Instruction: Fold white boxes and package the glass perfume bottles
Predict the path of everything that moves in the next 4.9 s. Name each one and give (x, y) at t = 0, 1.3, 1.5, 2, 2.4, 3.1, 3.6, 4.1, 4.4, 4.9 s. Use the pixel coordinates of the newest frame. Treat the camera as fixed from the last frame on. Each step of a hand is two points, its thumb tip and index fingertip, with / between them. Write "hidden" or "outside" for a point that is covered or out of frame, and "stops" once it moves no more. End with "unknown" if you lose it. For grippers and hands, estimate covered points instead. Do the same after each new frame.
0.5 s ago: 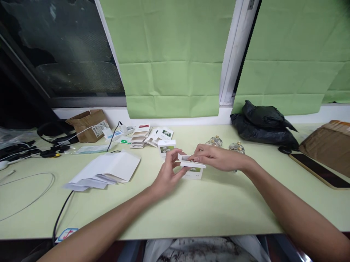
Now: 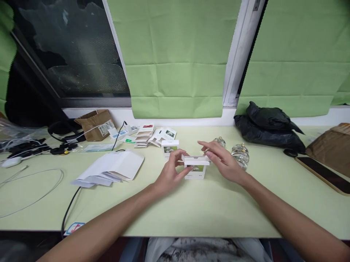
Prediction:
left hand: (191, 168)/(186, 155) (189, 169)/(188, 159) (189, 169)/(188, 158) (187, 168)/(190, 161) (188, 171)/(189, 165) (189, 171)/(190, 161) (189, 168)/(190, 160) (195, 180)/(194, 159) (202, 192)/(198, 160) (201, 189)/(197, 164)
right hand: (209, 154)/(198, 146) (202, 166)/(200, 162) (202, 167)/(200, 162) (200, 166)/(208, 152) (204, 167)/(204, 161) (205, 161)/(201, 163) (203, 161)/(199, 159) (205, 159)/(198, 158) (207, 162)/(199, 162) (201, 172)/(200, 166)

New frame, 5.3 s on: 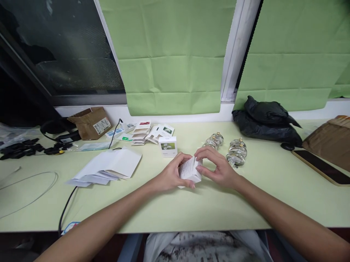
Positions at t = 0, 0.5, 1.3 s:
small white box with green picture: (191, 170) (190, 170) (188, 160)
left hand: (197, 189)/(194, 161) (196, 188)/(196, 159) (182, 162)/(187, 153)
right hand: (198, 168)/(197, 163) (197, 165)/(195, 159) (197, 149)/(198, 150)

